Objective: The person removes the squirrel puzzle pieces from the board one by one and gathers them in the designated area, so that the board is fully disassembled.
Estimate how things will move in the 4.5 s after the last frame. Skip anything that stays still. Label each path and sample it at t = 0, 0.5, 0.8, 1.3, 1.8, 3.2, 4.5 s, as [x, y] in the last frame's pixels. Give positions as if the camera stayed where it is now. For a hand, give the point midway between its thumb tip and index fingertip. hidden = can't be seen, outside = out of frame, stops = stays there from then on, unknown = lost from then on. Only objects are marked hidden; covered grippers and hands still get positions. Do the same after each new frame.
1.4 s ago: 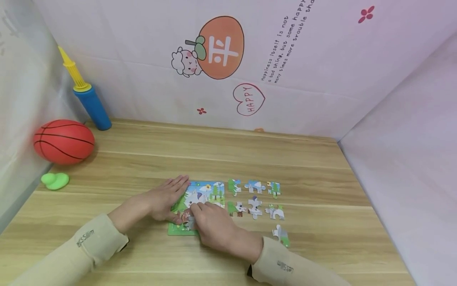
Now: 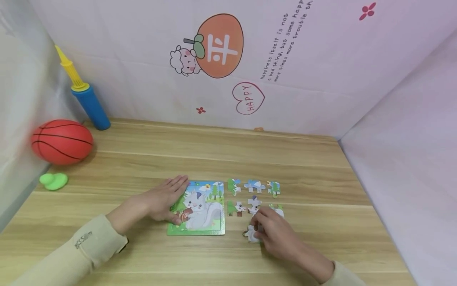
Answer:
green and brown corner puzzle piece: [179, 223] [179, 223] [179, 223] [179, 223] [179, 223] [177, 221] [236, 227]
right hand: [257, 231] [257, 230] [258, 230] [253, 226] [198, 212] [185, 224] [240, 221]

